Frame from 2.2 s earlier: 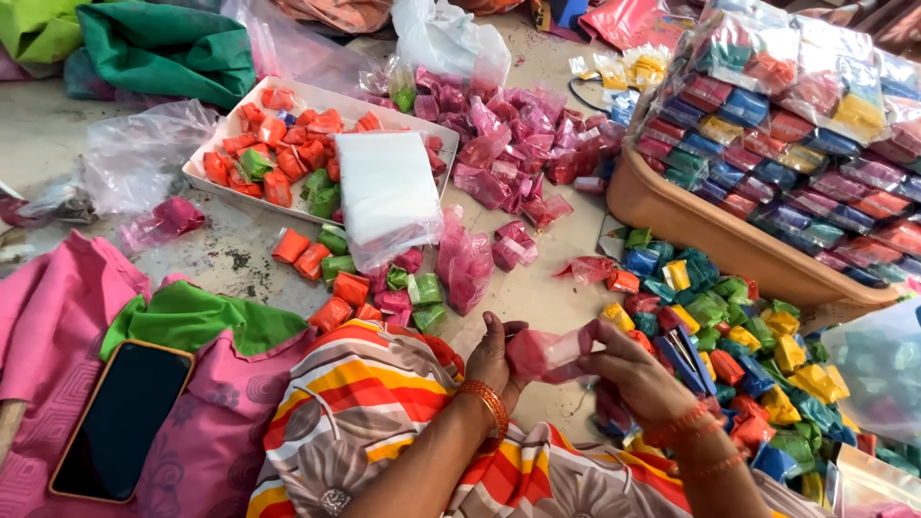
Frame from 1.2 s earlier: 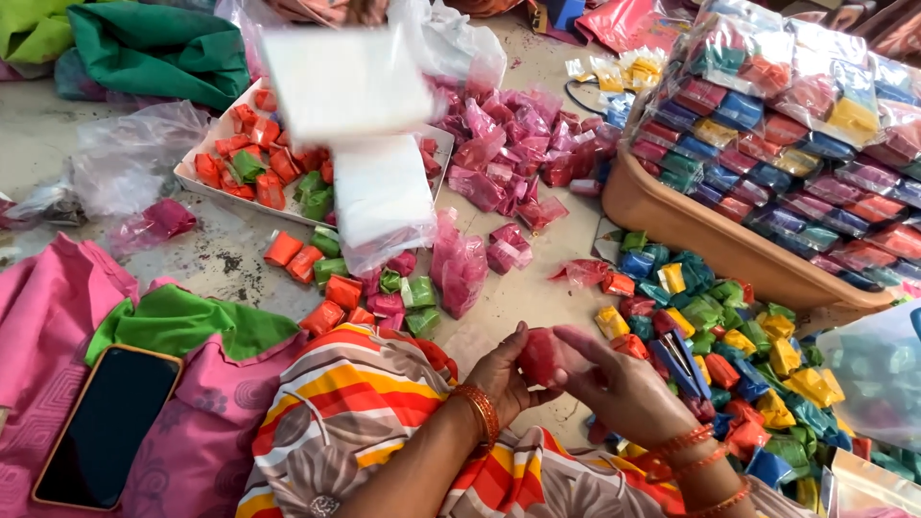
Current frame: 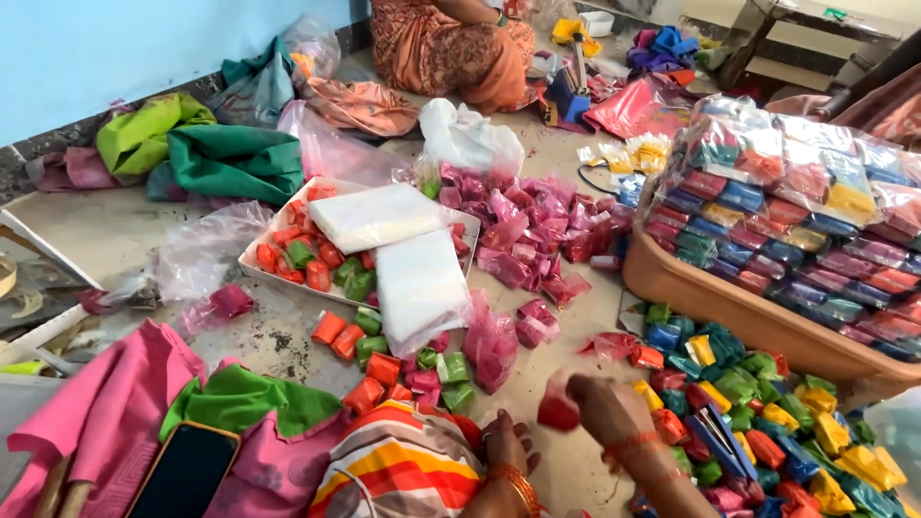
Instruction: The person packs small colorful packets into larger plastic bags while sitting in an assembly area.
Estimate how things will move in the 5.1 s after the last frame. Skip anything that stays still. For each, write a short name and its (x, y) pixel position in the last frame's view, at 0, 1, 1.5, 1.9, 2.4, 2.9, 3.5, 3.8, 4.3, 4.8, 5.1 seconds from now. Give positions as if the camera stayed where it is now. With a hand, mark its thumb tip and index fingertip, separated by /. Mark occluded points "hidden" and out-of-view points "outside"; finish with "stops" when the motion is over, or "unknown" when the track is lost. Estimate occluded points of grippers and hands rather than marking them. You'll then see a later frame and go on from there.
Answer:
clear pouch with red contents: (558, 406) (528, 338) stops
clear pouch with red contents: (610, 345) (588, 381) (588, 418) (581, 417) (578, 418) (582, 428) (577, 432) (569, 424) (601, 430) (577, 424) (576, 426)
left hand: (501, 411)/(508, 416) (519, 399)/(541, 416) (547, 405)/(547, 403) (531, 396)/(539, 398) (529, 397)/(536, 400) (539, 401)/(553, 408) (506, 409)/(516, 413) (522, 395)/(547, 408) (505, 402)/(527, 426) (514, 396)/(536, 419) (538, 391)/(563, 406)
right hand: (576, 398)/(573, 399) (620, 371)/(619, 374) (626, 398)/(632, 393) (619, 422)/(627, 430) (592, 446)/(604, 434) (616, 424)/(597, 412) (593, 446)/(594, 445) (599, 395)/(586, 403) (620, 420)/(613, 409) (599, 420)/(588, 415) (585, 431)/(574, 398)

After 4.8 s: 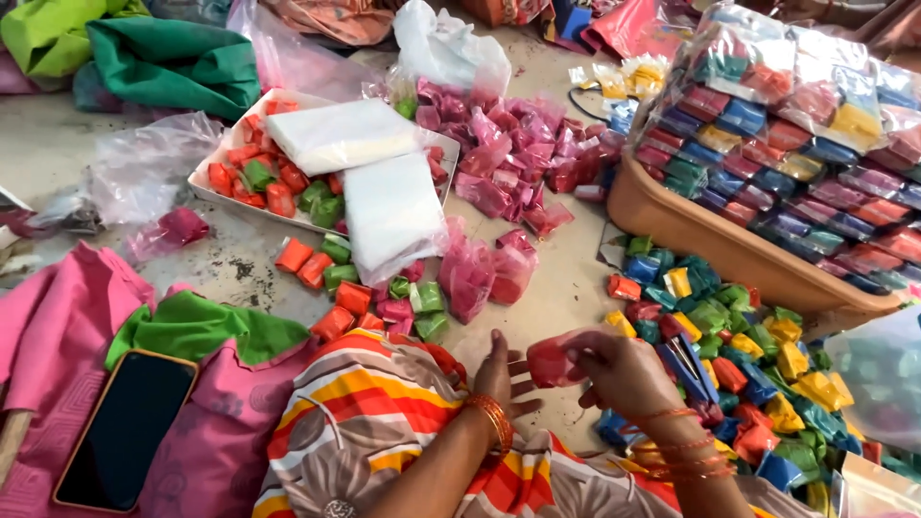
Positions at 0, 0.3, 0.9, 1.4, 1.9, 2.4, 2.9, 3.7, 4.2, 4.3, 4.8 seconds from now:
clear pouch with red contents: (557, 360) (553, 363) (545, 345) (557, 358) (562, 357) (551, 374) (552, 387) (562, 394) (559, 379) (561, 380) (565, 370)
left hand: (491, 332)/(512, 354) (516, 328)/(541, 342) (502, 320)/(530, 322) (514, 322)/(549, 332) (520, 333)/(530, 334) (496, 319)/(542, 329) (499, 323)/(547, 360) (529, 341)/(576, 381) (516, 335)/(545, 349) (514, 335)/(547, 350) (511, 331)/(553, 342)
right hand: (576, 356)/(566, 351) (563, 367)/(553, 335) (585, 362)/(576, 348) (572, 374)/(569, 331) (587, 365)/(578, 363) (586, 380)/(575, 379) (558, 423)/(551, 398) (598, 420)/(581, 406) (573, 384)/(561, 374) (570, 397)/(563, 390) (570, 393)/(560, 355)

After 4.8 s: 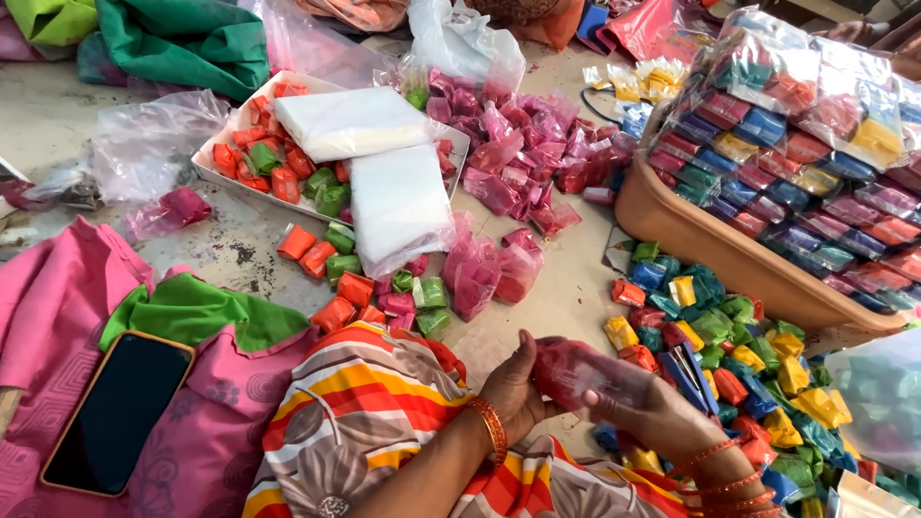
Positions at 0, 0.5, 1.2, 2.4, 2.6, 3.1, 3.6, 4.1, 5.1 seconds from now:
clear pouch with red contents: (573, 374) (578, 381) (600, 365) (598, 371) (619, 352) (570, 368) (564, 373) (563, 378) (570, 368)
left hand: (520, 332)/(561, 345) (528, 343)/(537, 351) (565, 378)/(564, 370) (553, 365)/(558, 367) (531, 357)/(534, 352) (526, 353)/(526, 352) (519, 332)/(545, 343) (518, 333)/(546, 346) (522, 348)/(534, 351)
right hand: (578, 398)/(568, 359) (624, 408)/(615, 404) (620, 385)/(606, 370) (648, 367)/(627, 358) (652, 367)/(643, 357) (588, 360)/(582, 357) (584, 382)/(565, 379) (564, 415)/(580, 410) (603, 376)/(598, 370)

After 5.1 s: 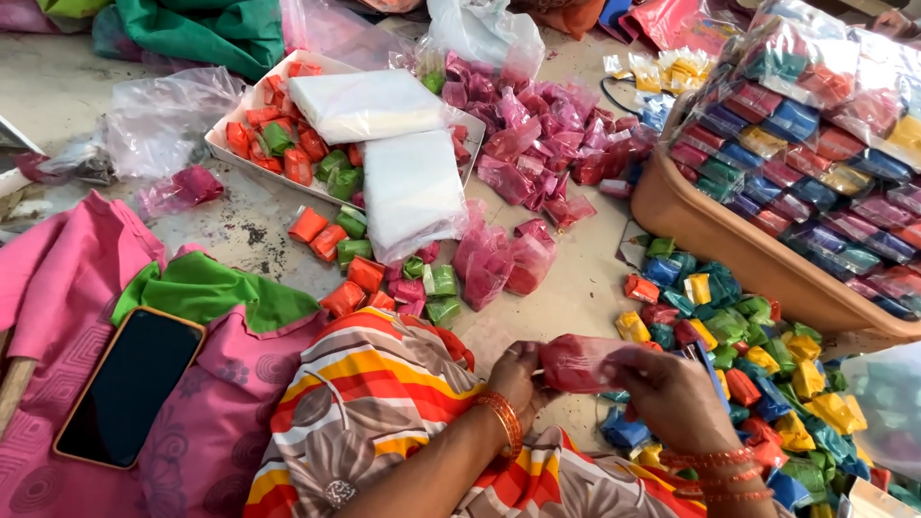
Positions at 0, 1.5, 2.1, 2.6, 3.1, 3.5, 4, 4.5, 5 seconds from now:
clear pouch with red contents: (581, 364) (613, 358) (570, 346) (579, 351) (561, 383) (552, 357) (528, 287) stops
clear pouch with magenta contents: (535, 233) (535, 233) (535, 233) (535, 233) (535, 233) (535, 233) (535, 233) (553, 255) (584, 370)
left hand: (532, 343)/(543, 346) (525, 375)/(533, 352) (519, 334)/(543, 355) (507, 328)/(518, 338) (494, 333)/(503, 340) (487, 334)/(495, 342) unknown
right hand: (617, 373)/(611, 368) (633, 346)/(640, 341) (614, 377)/(605, 361) (613, 361)/(614, 354) (584, 377)/(581, 371) (569, 339)/(566, 339) (582, 259)/(579, 261) (563, 264)/(564, 260) (606, 369)/(609, 360)

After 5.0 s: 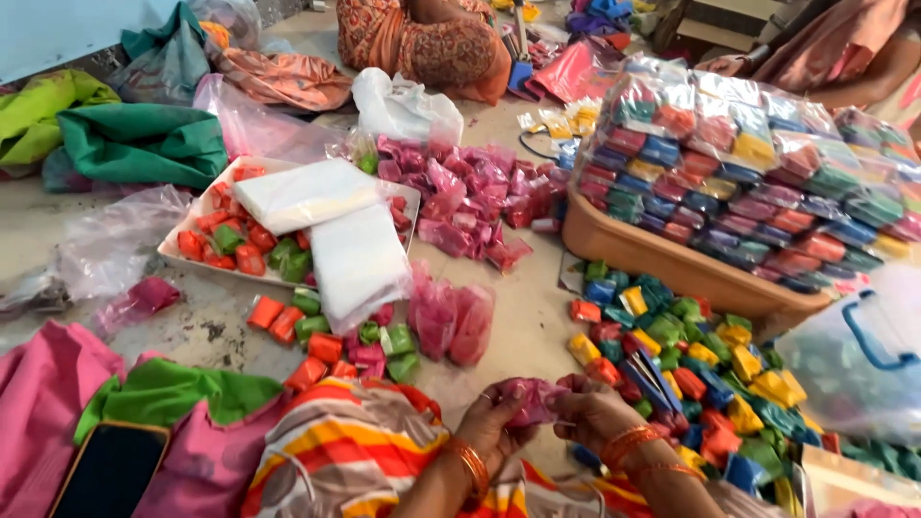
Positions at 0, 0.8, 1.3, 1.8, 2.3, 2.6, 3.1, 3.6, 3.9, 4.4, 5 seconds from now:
clear pouch with magenta contents: (530, 401) (549, 424) (542, 436) (546, 430) (539, 426) (527, 428) (524, 434) (544, 448) (541, 453) (571, 355) (495, 403)
left hand: (516, 390)/(518, 383) (529, 419)/(528, 409) (531, 415)/(528, 416) (530, 395)/(532, 407) (537, 418)/(522, 402) (502, 409)/(504, 400) (511, 421)/(512, 411) (529, 431)/(526, 436) (526, 419)/(521, 420) (470, 400)/(482, 394) (457, 368)/(506, 383)
right hand: (555, 397)/(557, 388) (582, 396)/(582, 397) (569, 397)/(571, 405) (556, 405)/(556, 402) (546, 415)/(547, 415) (563, 410)/(556, 400) (535, 451)/(526, 425) (546, 473)/(545, 460) (558, 443)/(552, 440) (608, 361)/(587, 348) (511, 391)/(497, 380)

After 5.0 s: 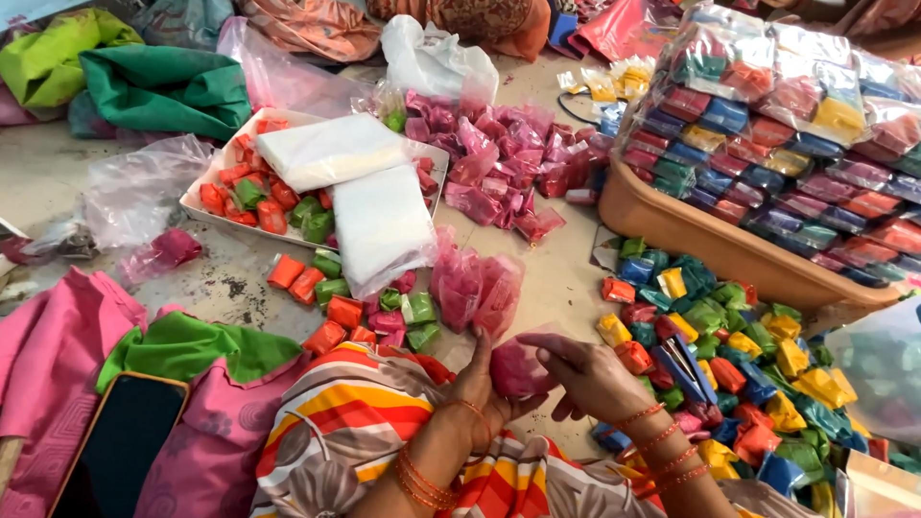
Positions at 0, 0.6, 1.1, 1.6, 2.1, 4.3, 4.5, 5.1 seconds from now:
clear pouch with magenta contents: (521, 367) (588, 330) (542, 369) (528, 355) (529, 357) (518, 344) stops
clear pouch with dark pink contents: (538, 224) (538, 224) (538, 224) (538, 224) (538, 224) (569, 273) (560, 372) (553, 446)
left hand: (479, 327)/(529, 345) (483, 358)/(478, 348) (486, 349)/(502, 368) (475, 331)/(514, 347) (480, 336)/(509, 341) unknown
right hand: (540, 355)/(523, 342) (608, 339)/(598, 323) (562, 360)/(554, 351) (593, 373)/(568, 363) (550, 365)/(543, 368) (589, 278)/(580, 277) (589, 353)/(574, 358) (570, 427)/(566, 424)

